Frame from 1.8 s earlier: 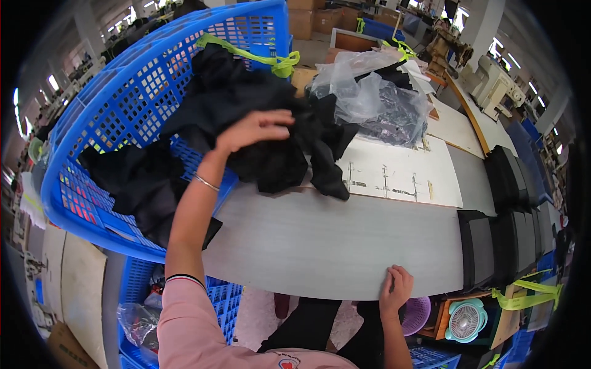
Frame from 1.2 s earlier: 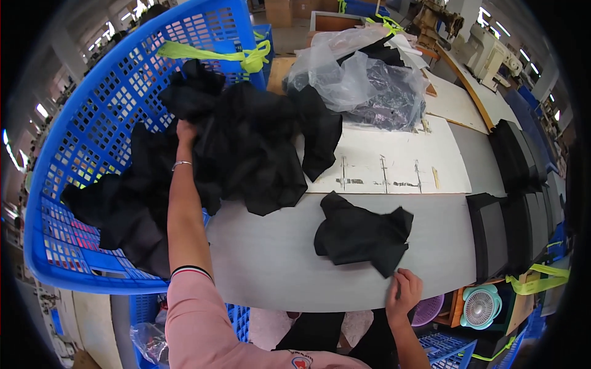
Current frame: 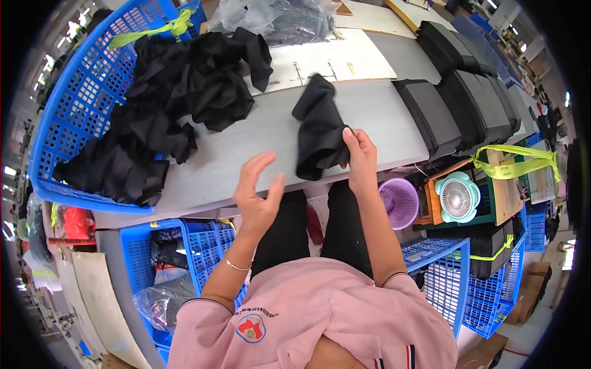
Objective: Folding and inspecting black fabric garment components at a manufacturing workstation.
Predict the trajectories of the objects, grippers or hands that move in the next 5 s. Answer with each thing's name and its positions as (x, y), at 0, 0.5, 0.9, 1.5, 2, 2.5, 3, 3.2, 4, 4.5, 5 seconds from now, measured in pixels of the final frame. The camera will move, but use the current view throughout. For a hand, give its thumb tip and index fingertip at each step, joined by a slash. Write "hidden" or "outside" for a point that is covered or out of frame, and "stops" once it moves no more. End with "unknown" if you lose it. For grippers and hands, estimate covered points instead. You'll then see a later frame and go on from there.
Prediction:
black fabric cover with loop: (320, 129) (330, 142) (340, 171) (327, 186) (304, 203) (316, 250) (337, 261) (345, 273) (301, 220) (325, 219) (311, 218)
left hand: (280, 174)/(273, 155) (343, 174)/(342, 167) (374, 243)/(377, 239) (306, 160)/(314, 167) (304, 154)/(311, 156) (312, 229)/(317, 236) (328, 263)/(340, 262) (339, 281)/(352, 261) (308, 252)/(316, 232) (308, 233)/(313, 215) (314, 212)/(323, 196)
right hand: (345, 131)/(342, 139) (357, 187)/(359, 178) (337, 139)/(328, 131) (323, 198)/(320, 190) (353, 226)/(363, 213) (349, 206)/(341, 214) (329, 195)/(323, 202) (284, 214)/(285, 221) (357, 205)/(358, 199) (379, 181)/(364, 183) (351, 203)/(354, 186)

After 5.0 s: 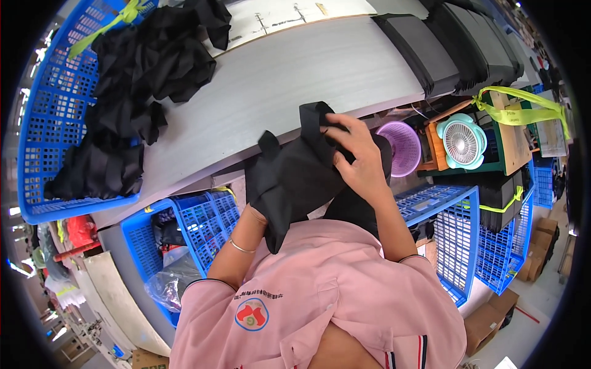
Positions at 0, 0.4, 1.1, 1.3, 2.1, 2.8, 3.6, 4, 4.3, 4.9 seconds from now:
black fabric cover with loop: (295, 175) (275, 119) (279, 85) (281, 84) (308, 94) (306, 73) (297, 74) (301, 72) (288, 67) (282, 69)
left hand: (294, 169)/(303, 150) (258, 139)/(261, 124) outside (173, 367)/(215, 365) (272, 106)/(293, 97) (283, 101)/(273, 92) (273, 112)/(250, 88) (301, 92)/(291, 72) (283, 71)/(276, 66) (335, 134)/(338, 125)
right hand: (332, 154)/(332, 133) (346, 116)/(344, 107) (288, 111)/(297, 92) (293, 108)/(294, 93) (352, 104)/(339, 95) (345, 93)/(349, 94) (327, 110)/(333, 92) (340, 101)/(344, 90) (419, 70)/(432, 60) (416, 83)/(418, 86)

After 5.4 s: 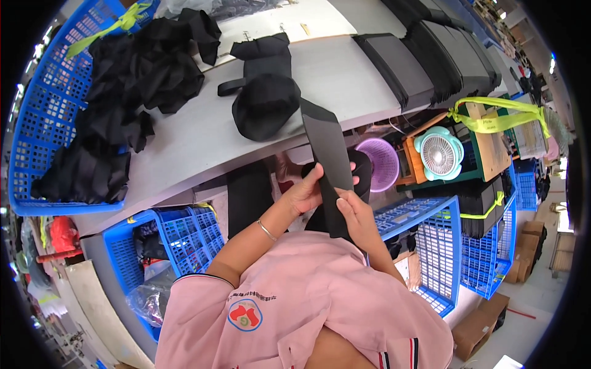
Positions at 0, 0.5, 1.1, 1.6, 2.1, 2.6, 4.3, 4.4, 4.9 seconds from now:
black fabric cover with loop: (265, 88) (265, 88) (276, 75) (269, 107) (309, 110) (314, 111) (299, 103) (314, 105) (333, 116)
stiff dark gray insert panel: (329, 161) (300, 157) (300, 143) hidden hidden hidden hidden hidden hidden
left hand: (322, 164)/(348, 162) (299, 162)/(303, 146) (274, 125)/(290, 89) (306, 166)/(325, 146) (304, 163)/(298, 129) (300, 171)/(310, 140) (295, 166)/(297, 164) (285, 159)/(273, 147) (292, 151)/(292, 145)
right hand: (341, 201)/(336, 195) (317, 192)/(322, 166) (310, 158)/(312, 130) (292, 154)/(293, 139) (325, 122)/(314, 114) (331, 130)/(319, 123) (279, 152)/(283, 139) (287, 154)/(292, 145) (311, 169)/(314, 158)

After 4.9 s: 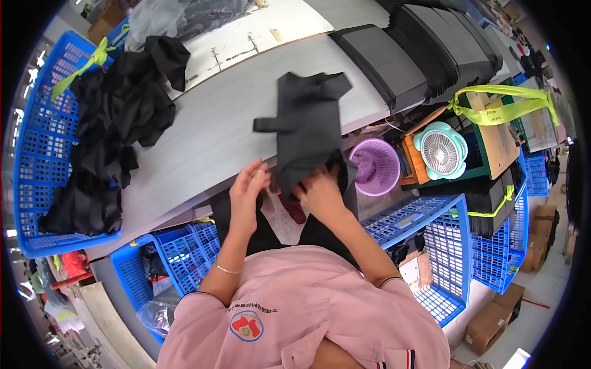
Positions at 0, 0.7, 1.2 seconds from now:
black fabric cover with loop: (309, 129) (274, 192) (250, 198)
left hand: (265, 175)/(267, 166) (255, 199)/(261, 185) (240, 203)/(243, 191)
right hand: (292, 189)/(295, 176) (297, 203)/(291, 192) (259, 194)/(262, 189)

